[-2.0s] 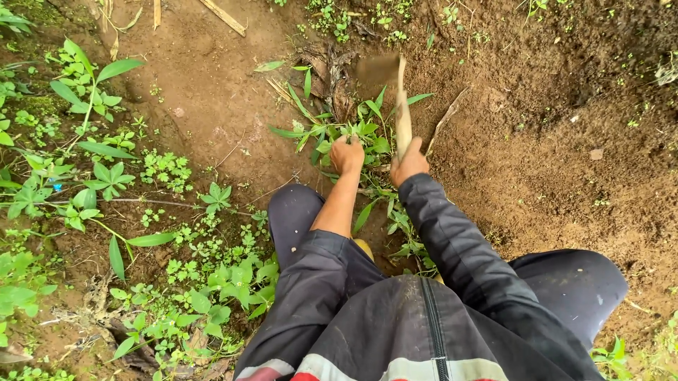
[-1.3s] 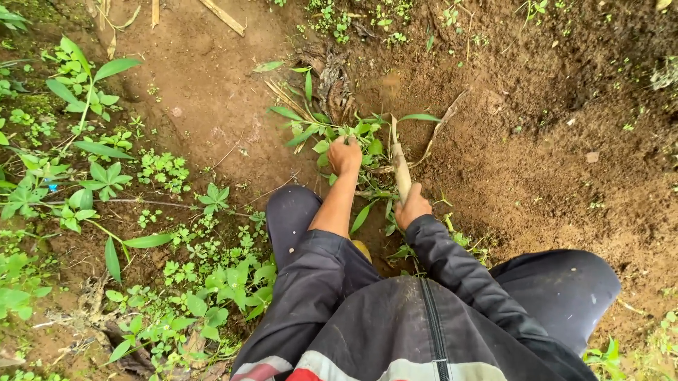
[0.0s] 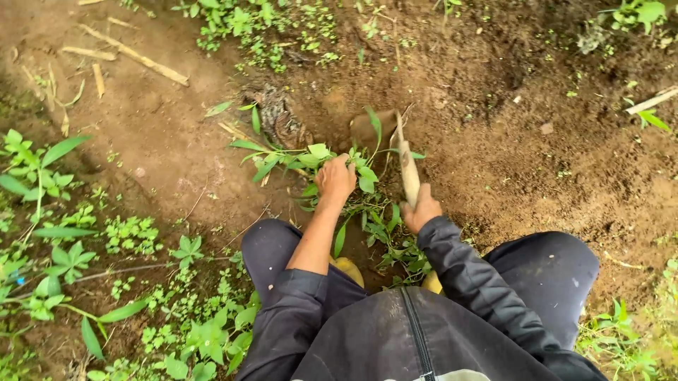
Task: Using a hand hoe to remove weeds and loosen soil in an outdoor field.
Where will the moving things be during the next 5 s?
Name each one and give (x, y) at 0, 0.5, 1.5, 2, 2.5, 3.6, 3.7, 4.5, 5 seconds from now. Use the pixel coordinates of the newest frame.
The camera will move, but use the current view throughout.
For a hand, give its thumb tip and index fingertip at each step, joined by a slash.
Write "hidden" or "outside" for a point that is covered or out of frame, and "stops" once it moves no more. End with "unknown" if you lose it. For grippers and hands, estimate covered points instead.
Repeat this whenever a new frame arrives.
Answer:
hand hoe with wooden handle: (405, 151) (512, 131) (656, 65) (639, 68) (608, 25) outside outside (550, 35) (495, 19)
bunch of long leafy weeds: (312, 159) (339, 156) stops
left hand: (352, 165)/(349, 158) (445, 137)/(438, 140) (571, 75)/(567, 72) (528, 27)/(527, 31) outside outside outside outside outside
right hand: (401, 205)/(416, 195) (477, 183)/(488, 184) (574, 104)/(605, 109) (546, 85)/(572, 93) (527, 40)/(540, 52) (481, 18)/(492, 27) (453, 41)/(466, 49) (475, 67)/(487, 75) (434, 60)/(449, 73)

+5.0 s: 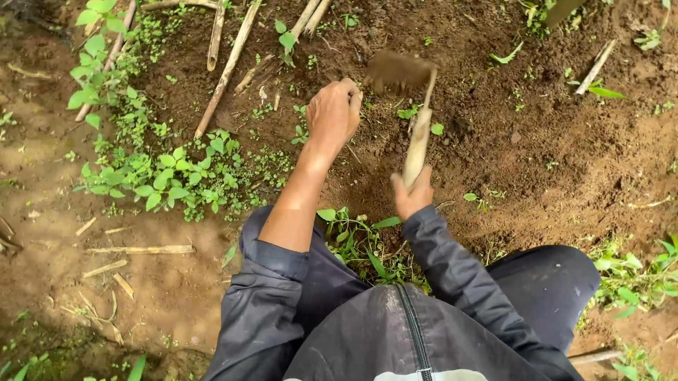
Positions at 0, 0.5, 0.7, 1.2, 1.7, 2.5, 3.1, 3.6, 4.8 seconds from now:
hand hoe with wooden handle: (424, 116) (392, 135) (402, 135) (421, 128) (420, 145) (359, 190) (353, 183) (348, 155) (380, 190)
small clump of weed sprigs: hidden hidden hidden (324, 146) (315, 151) (312, 163) (300, 173) (286, 183) (287, 209)
left hand: (358, 97)/(358, 105) (321, 110)/(316, 106) (322, 126)/(317, 127) (326, 142)/(326, 141) (320, 167)/(311, 150) (318, 174)/(314, 157) (301, 179)/(307, 171) (289, 188)/(292, 180) (293, 211)/(296, 209)
right hand: (391, 174)/(409, 171) (386, 194)/(398, 188) (392, 194)/(403, 189) (401, 186)/(416, 180) (396, 203)/(419, 191) (345, 243)/(358, 240) (334, 240)/(355, 228) (335, 211)/(351, 203) (364, 245)/(384, 235)

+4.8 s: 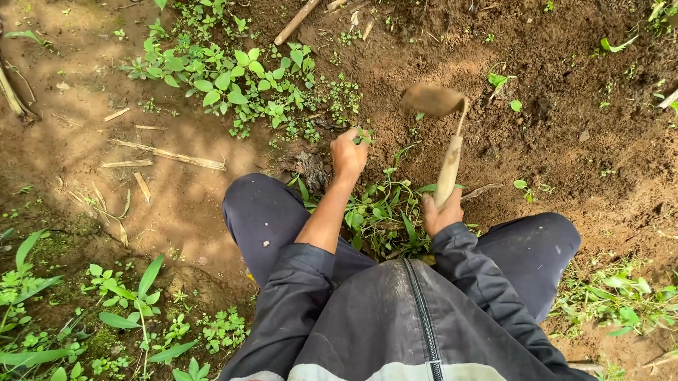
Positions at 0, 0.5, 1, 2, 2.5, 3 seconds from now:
hand hoe with wooden handle: (456, 143) (427, 139) (404, 133) (374, 118) (376, 149) (361, 155)
small clump of weed sprigs: (362, 135) (345, 139) (330, 136) (315, 129) (312, 133) (298, 135)
left hand: (368, 139)/(370, 138) (348, 143)/(350, 141) (335, 142)/(338, 139) (320, 128)/(323, 126) (315, 135)/(316, 132) (305, 136)/(306, 135)
right hand: (422, 195)/(442, 191) (400, 194)/(420, 187) (388, 191)/(407, 181) (365, 178)/(385, 165) (377, 203)/(392, 190) (374, 206)/(384, 194)

